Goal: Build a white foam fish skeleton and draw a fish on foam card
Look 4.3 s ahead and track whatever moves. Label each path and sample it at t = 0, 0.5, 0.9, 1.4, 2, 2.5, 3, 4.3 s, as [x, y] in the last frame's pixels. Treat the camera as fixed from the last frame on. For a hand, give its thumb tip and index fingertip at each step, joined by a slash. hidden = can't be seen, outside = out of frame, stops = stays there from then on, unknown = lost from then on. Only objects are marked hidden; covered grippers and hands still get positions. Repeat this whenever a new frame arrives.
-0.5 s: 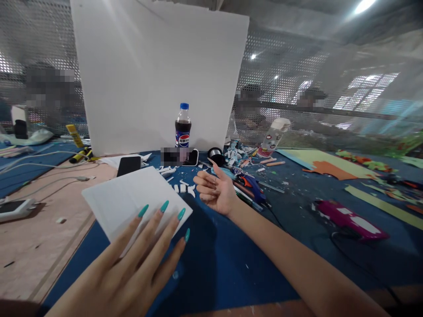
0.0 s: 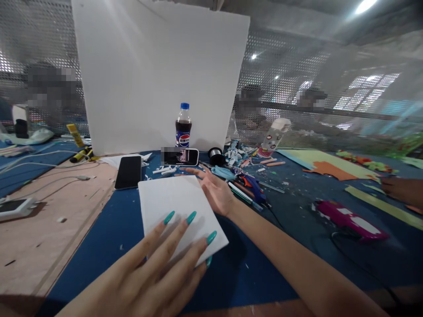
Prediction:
white foam card: [180, 217] [178, 163] [184, 166] [191, 211] [201, 246] [195, 229] stops
left hand: [184, 296]/[207, 266] [155, 147]/[157, 131] [169, 176]/[171, 163] [175, 199]/[176, 171] [194, 310]/[205, 252] [186, 273]/[205, 237] [184, 266]/[206, 236] [187, 267]/[204, 236]
right hand: [205, 167]/[190, 171] [201, 174]/[193, 170] [203, 165]/[199, 166] [194, 179]/[201, 189] [179, 219]/[180, 199] [207, 171]/[209, 177] [243, 184]/[237, 183] [237, 190]/[234, 188]

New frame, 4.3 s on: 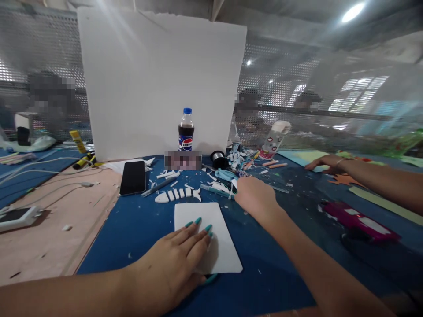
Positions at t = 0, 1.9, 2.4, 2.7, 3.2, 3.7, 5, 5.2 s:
white marker with blue end: hidden [249, 222] [234, 186] [202, 184] [200, 185] [199, 189] stops
light blue marker cap: hidden hidden [188, 249] [193, 249] [193, 257] [191, 263] stops
left hand: [197, 275]/[213, 241] [175, 213]/[175, 227] [195, 265]/[199, 249] [189, 278]/[200, 246] [190, 274]/[194, 263] [190, 274]/[195, 266] stops
right hand: [243, 193]/[239, 191] [219, 209]/[228, 248] [230, 166]/[218, 181] [192, 172]/[189, 182] [176, 186]/[191, 191] [178, 190]/[192, 196] [178, 192]/[192, 197] [177, 194]/[193, 198]

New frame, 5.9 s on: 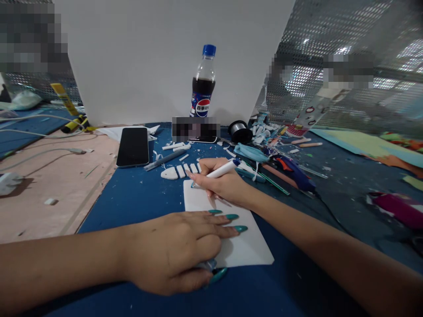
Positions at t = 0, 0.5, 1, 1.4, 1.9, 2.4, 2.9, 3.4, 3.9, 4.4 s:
right hand: [189, 175]/[211, 181] [187, 180]/[212, 182] [193, 166]/[214, 175] [193, 168]/[214, 175] [197, 171]/[217, 174] [201, 173]/[221, 174] [202, 175]/[222, 176] [194, 164]/[215, 175] [194, 166]/[214, 175] [193, 168]/[213, 177]

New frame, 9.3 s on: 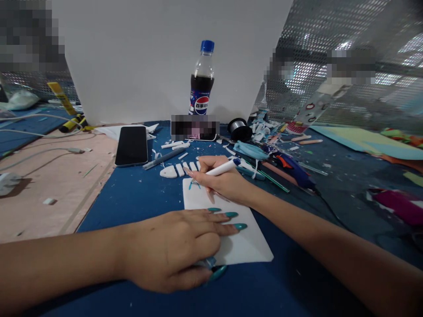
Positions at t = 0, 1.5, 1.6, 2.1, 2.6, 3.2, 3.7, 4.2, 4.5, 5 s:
right hand: [189, 174]/[211, 180] [190, 169]/[213, 174] [191, 169]/[214, 174] [194, 168]/[214, 174] [197, 170]/[217, 173] [201, 173]/[220, 174] [202, 173]/[221, 173] [202, 175]/[222, 173] [195, 163]/[215, 172] [191, 166]/[212, 175]

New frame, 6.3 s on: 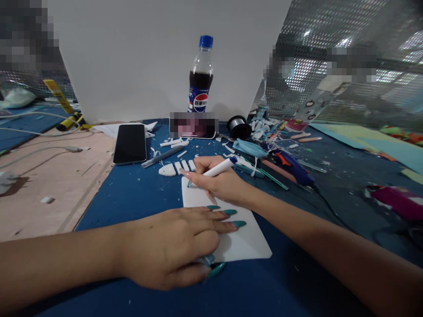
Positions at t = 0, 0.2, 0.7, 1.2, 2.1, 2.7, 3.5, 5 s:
white marker with blue end: [213, 171] [214, 171] [219, 161] [217, 162] [216, 164] [216, 163] stops
right hand: [183, 174]/[209, 179] [183, 175]/[208, 179] [191, 160]/[214, 169] [190, 163]/[211, 171] [191, 163]/[212, 170] [192, 163]/[211, 171] [196, 165]/[215, 170] [201, 167]/[219, 170]

